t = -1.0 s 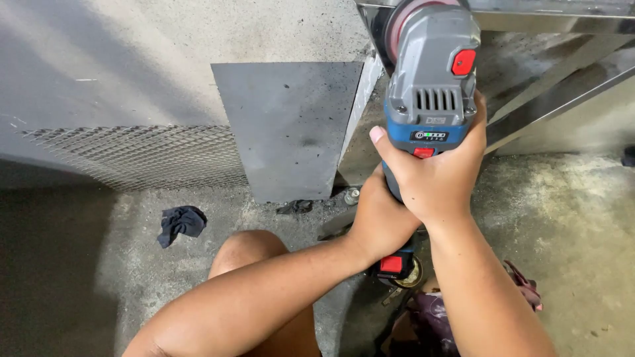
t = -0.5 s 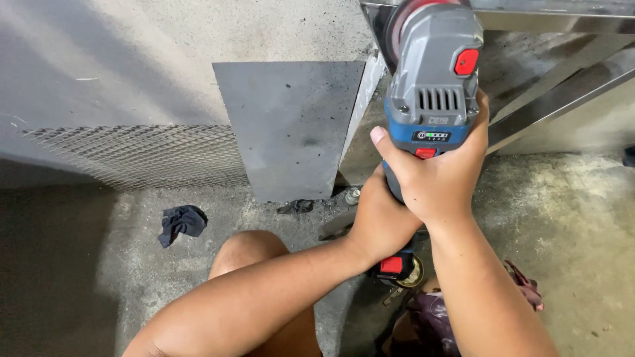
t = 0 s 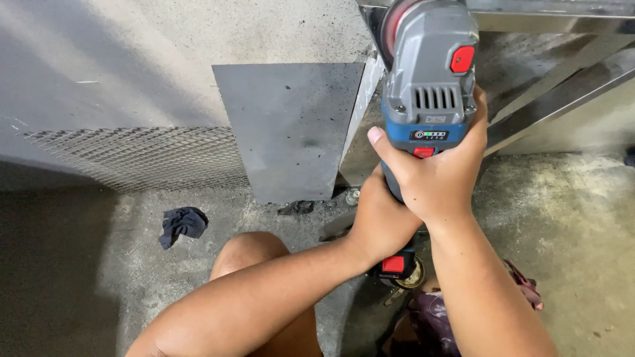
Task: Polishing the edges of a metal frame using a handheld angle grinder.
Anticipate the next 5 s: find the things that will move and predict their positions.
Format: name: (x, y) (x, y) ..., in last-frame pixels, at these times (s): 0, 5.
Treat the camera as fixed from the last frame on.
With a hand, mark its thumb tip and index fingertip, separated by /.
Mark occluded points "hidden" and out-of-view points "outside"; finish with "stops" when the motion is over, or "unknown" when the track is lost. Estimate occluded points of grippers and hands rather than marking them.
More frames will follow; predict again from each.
grey and blue cordless angle grinder: (427, 126) (400, 160)
left hand: (434, 192)/(421, 164) (440, 221)/(427, 188)
right hand: (378, 128)/(439, 83) (366, 173)/(417, 113)

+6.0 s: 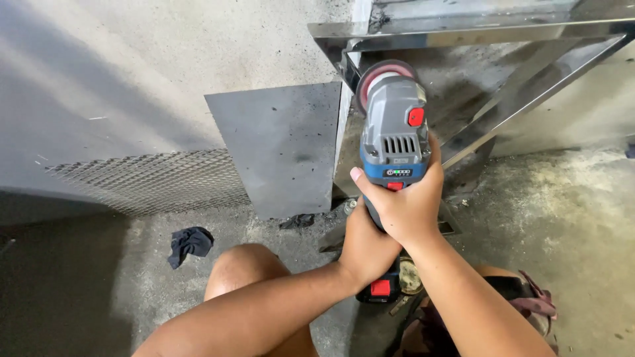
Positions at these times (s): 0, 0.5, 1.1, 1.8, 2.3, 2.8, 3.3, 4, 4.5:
grey and blue cordless angle grinder: (395, 166) (427, 166) (387, 163) (379, 153) (371, 158) (373, 160) (368, 153) (374, 162) (373, 155)
left hand: (418, 215)/(396, 193) (421, 242)/(406, 222) (411, 223)/(409, 195) (403, 210)/(399, 181) (399, 209)/(396, 178) (398, 209)/(398, 181) (392, 201)/(395, 175) (396, 209)/(398, 184) (395, 204)/(399, 180)
right hand: (357, 170)/(409, 127) (382, 175)/(416, 145) (354, 184)/(410, 112) (346, 168)/(386, 115) (340, 173)/(381, 116) (342, 175)/(387, 115) (338, 168)/(382, 108) (342, 176)/(386, 119) (341, 170)/(386, 115)

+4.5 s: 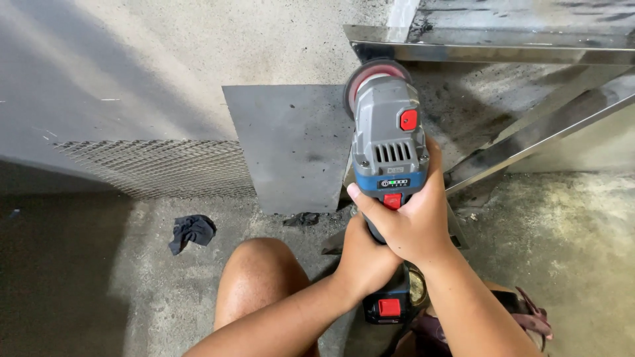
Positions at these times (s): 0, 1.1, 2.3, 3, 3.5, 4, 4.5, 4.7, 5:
grey and blue cordless angle grinder: (391, 176) (393, 175) (397, 182) (386, 188) (389, 187) (386, 187) (386, 184) (386, 179) (386, 177)
left hand: (409, 228)/(415, 202) (410, 229)/(415, 203) (410, 240)/(412, 218) (409, 240)/(412, 208) (410, 240)/(415, 212) (409, 241)/(414, 213) (409, 237)/(412, 205) stops
right hand: (356, 189)/(408, 135) (356, 188)/(408, 134) (360, 192)/(413, 143) (353, 201)/(401, 144) (356, 200)/(412, 145) (354, 197)/(403, 149) (353, 197)/(406, 145) (352, 190)/(408, 137) (351, 188)/(408, 137)

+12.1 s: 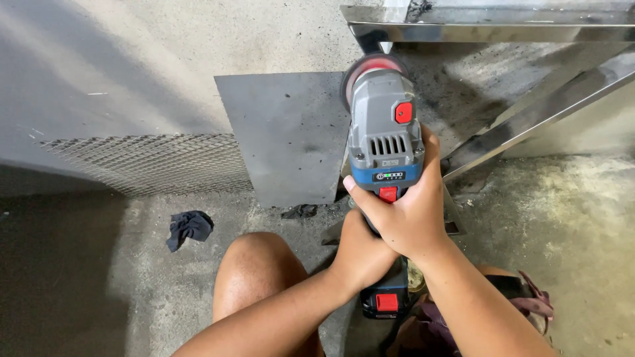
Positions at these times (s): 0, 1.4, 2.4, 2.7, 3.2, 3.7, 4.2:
grey and blue cordless angle grinder: (386, 169) (392, 168) (389, 169) (390, 164) (381, 157) (380, 149) (380, 146)
left hand: (407, 222)/(412, 196) (411, 224)/(417, 196) (407, 223)/(411, 197) (410, 219)/(414, 193) (405, 210)/(408, 176) (402, 204)/(405, 171) (402, 203)/(407, 172)
right hand: (352, 180)/(404, 125) (356, 180)/(413, 128) (353, 181)/(412, 128) (353, 177)/(407, 126) (346, 172)/(400, 110) (344, 164)/(404, 97) (345, 160)/(400, 100)

